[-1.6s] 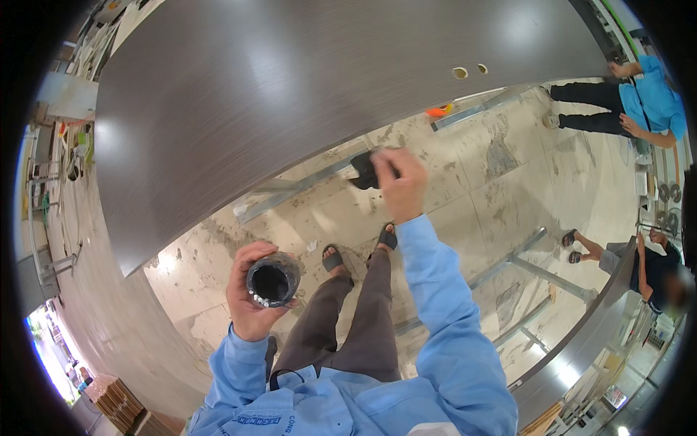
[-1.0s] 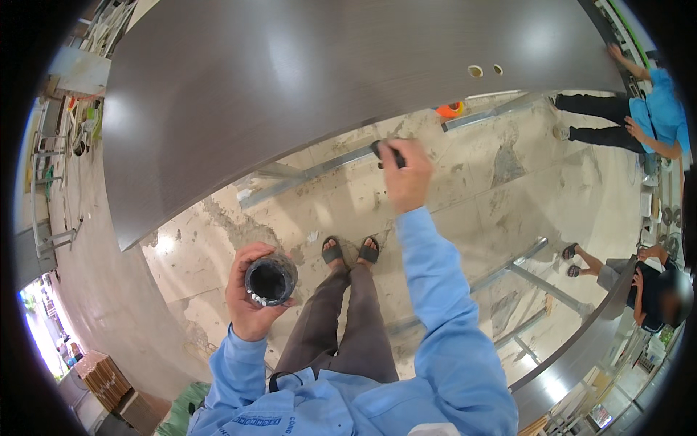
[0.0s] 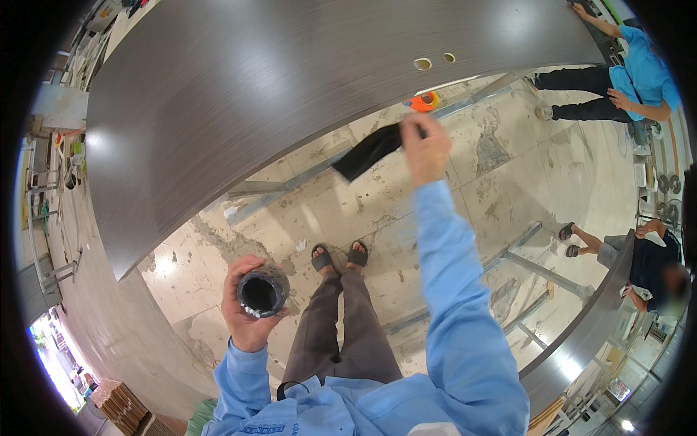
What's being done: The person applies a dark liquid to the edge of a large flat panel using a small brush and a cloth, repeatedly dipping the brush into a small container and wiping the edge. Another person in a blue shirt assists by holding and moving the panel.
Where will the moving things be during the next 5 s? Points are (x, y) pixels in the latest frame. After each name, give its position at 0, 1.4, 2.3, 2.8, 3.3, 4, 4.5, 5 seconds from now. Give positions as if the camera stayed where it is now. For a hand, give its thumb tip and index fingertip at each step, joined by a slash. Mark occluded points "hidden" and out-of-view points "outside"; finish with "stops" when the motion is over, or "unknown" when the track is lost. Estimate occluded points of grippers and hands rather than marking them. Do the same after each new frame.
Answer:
small jar of dark paint: (262, 291) (233, 310) (204, 315) (207, 309) (211, 306) (202, 295) (198, 286) (189, 296)
black cloth: (372, 149) (293, 193) (290, 191) (308, 187) (301, 184) (218, 245) (193, 299) (182, 312)
small thin brush: hidden hidden hidden (318, 159) (331, 146) (211, 229) (187, 295) (179, 308)
left hand: (294, 312)/(256, 264) (258, 325)/(225, 287) (224, 330)/(198, 295) (227, 325)/(202, 289) (231, 320)/(203, 286) (219, 306)/(193, 279) (212, 296)/(184, 275) (204, 306)/(175, 285)
right hand: (405, 121)/(405, 120) (315, 169)/(320, 164) (297, 178)/(301, 173) (325, 162)/(326, 157) (321, 164)/(325, 158) (224, 235)/(219, 228) (201, 301)/(191, 299) (186, 311)/(178, 311)

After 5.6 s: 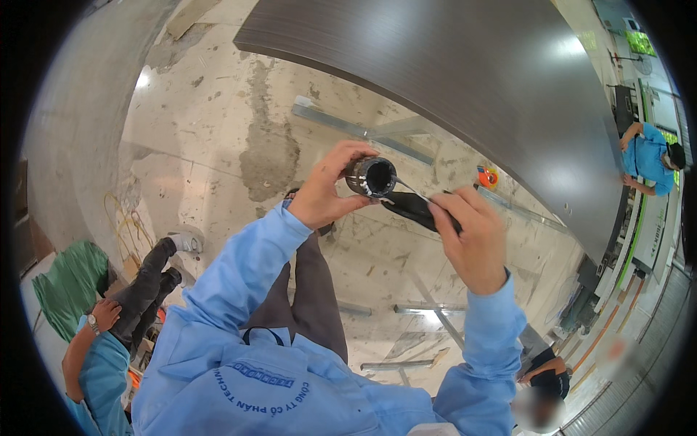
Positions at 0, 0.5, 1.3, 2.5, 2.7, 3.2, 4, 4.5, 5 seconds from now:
small jar of dark paint: (371, 177) (384, 181) (342, 201) (330, 204) (327, 205) (313, 203) (287, 193) (264, 188) (252, 185)
black cloth: (416, 209) (434, 193) (474, 179) (478, 182) (439, 162) (438, 160) (401, 147) (374, 131) (351, 126)
small thin brush: (414, 192) (429, 199) (502, 179) hidden hidden hidden hidden hidden (388, 110)
left hand: (372, 202)/(375, 155) (381, 206)/(389, 161) (346, 231)/(347, 178) (339, 238)/(338, 179) (330, 236)/(339, 181) (321, 236)/(324, 177) (296, 226)/(295, 165) (276, 219)/(270, 161) (261, 216)/(260, 158)
right hand: (437, 206)/(436, 198) (447, 213)/(450, 205) (495, 186)/(495, 187) (492, 179)/(492, 179) (461, 164)/(465, 163) (455, 157)/(460, 159) (410, 133)/(416, 134) (395, 124)/(400, 125) (387, 122)/(392, 122)

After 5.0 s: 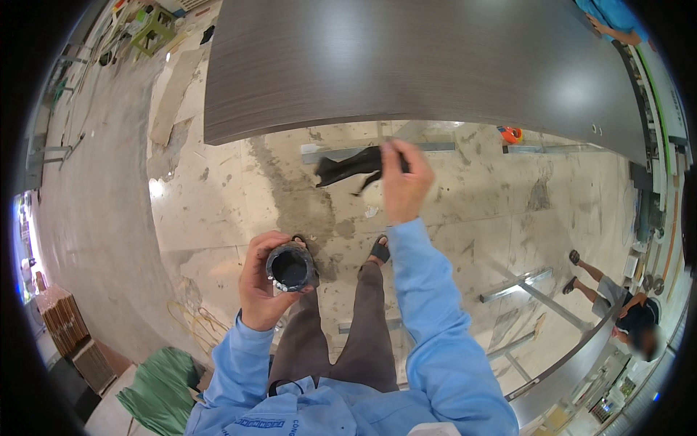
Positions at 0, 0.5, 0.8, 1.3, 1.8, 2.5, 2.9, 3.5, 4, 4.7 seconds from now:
small jar of dark paint: (290, 267) (270, 268) (259, 269) (235, 267) (217, 265) (231, 261) (245, 260) (275, 254) (295, 251) (306, 253)
black cloth: (356, 166) (367, 163) (314, 169) (310, 169) (271, 181) (321, 175) (371, 168) (445, 158) (427, 166) (493, 162)
small thin brush: (382, 133) (395, 133) (352, 138) (328, 140) (281, 149) (327, 154) (391, 146) (471, 142) (427, 136) hidden
left hand: (311, 289)/(285, 241) (293, 289)/(263, 242) (285, 290)/(253, 243) (257, 288)/(228, 242) (237, 286)/(209, 242) (253, 283)/(229, 234) (269, 284)/(244, 233) (302, 280)/(274, 225) (321, 280)/(292, 221) (335, 282)/(301, 220)
right hand: (387, 145)/(391, 143) (387, 144)/(392, 142) (349, 149)/(355, 148) (319, 153)/(326, 154) (288, 159)/(294, 157) (341, 154)/(345, 154) (392, 152)/(396, 150) (465, 154)/(467, 154) (439, 151)/(443, 151) (503, 149)/(504, 149)

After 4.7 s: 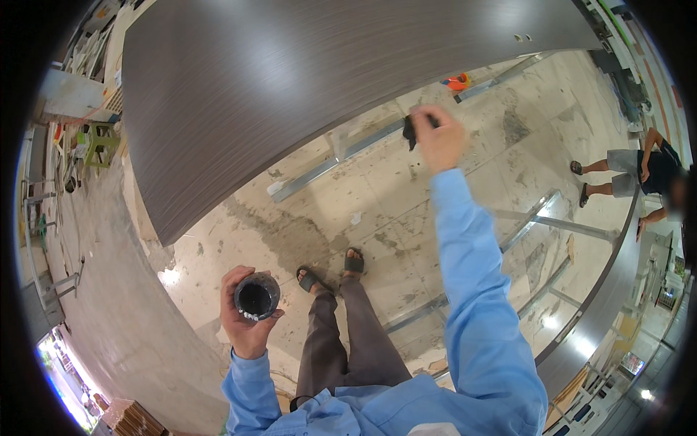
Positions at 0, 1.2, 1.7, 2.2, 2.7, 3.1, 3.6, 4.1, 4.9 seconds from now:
small jar of dark paint: (257, 296) (247, 302) (190, 319) (171, 324) (216, 287) (221, 276) (185, 308) (157, 329) (175, 332)
black cloth: (413, 130) (478, 72) (311, 218) (368, 202) (471, 42) (354, 171) (230, 192) (240, 241) (239, 229)
small thin brush: hidden (486, 46) hidden hidden hidden hidden hidden (252, 211) (250, 193)
left hand: (288, 311)/(246, 272) (277, 316)/(237, 278) (211, 331)/(184, 301) (186, 339)/(165, 305) (241, 308)/(211, 263) (249, 295)/(214, 250) (209, 323)/(178, 286) (173, 340)/(151, 313) (194, 343)/(168, 315)
right hand: (416, 112)/(418, 110) (481, 57)/(484, 56) (320, 200)/(324, 193) (388, 174)/(396, 174) (481, 21)/(483, 20) (394, 147)/(389, 139) (279, 195)/(264, 192) (256, 229)/(261, 223) (252, 213)/(253, 206)

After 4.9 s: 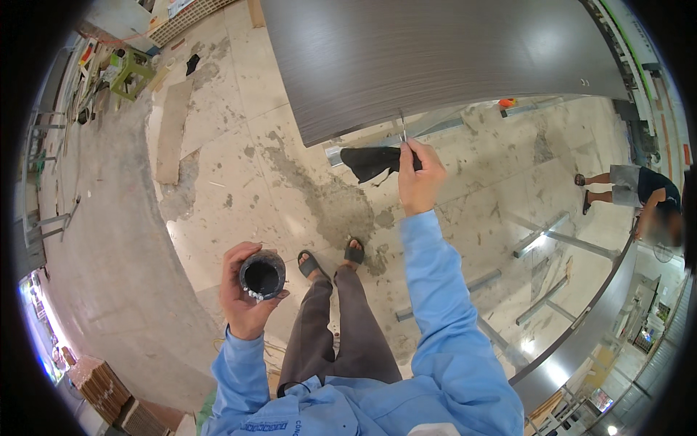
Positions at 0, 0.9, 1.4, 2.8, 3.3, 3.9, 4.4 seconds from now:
small jar of dark paint: (262, 275) (246, 262) (239, 266) (233, 274) stops
black cloth: (374, 161) (341, 173) (318, 178) (342, 173) (355, 179) (324, 186) (321, 186)
small thin brush: (403, 128) (370, 142) (320, 154) (365, 147) (341, 154) (317, 154) (328, 153)
left hand: (291, 291)/(256, 249) (269, 282)/(242, 238) (260, 285)/(233, 243) (257, 291)/(229, 251) stops
right hand: (398, 148)/(401, 142) (371, 160)/(373, 154) (338, 169)/(341, 163) (358, 163)/(363, 164) (350, 163)/(355, 163) (324, 171)/(328, 167) (333, 167)/(337, 162)

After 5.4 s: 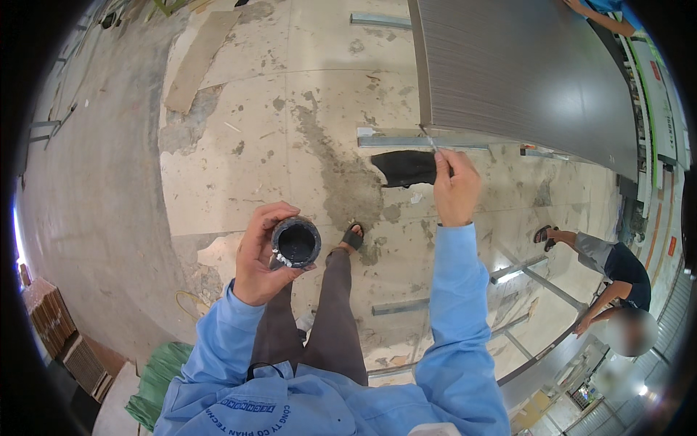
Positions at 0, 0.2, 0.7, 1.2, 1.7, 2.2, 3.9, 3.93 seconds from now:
small jar of dark paint: (296, 242) (297, 242) (282, 226) (176, 206) (151, 102) outside outside outside
black cloth: (405, 168) (412, 168) (391, 181) (156, 207) (119, 91) hidden outside outside
small thin brush: (429, 140) (434, 140) (393, 153) (147, 226) (117, 80) hidden outside outside
left hand: (314, 269)/(294, 213) (314, 268)/(294, 214) (297, 251)/(273, 197) (197, 245)/(167, 173) (164, 144)/(150, 64) outside outside outside
right hand: (439, 157)/(440, 153) (439, 157)/(441, 153) (406, 165)/(409, 163) (184, 250)/(163, 245) (136, 59)/(129, 47) unknown

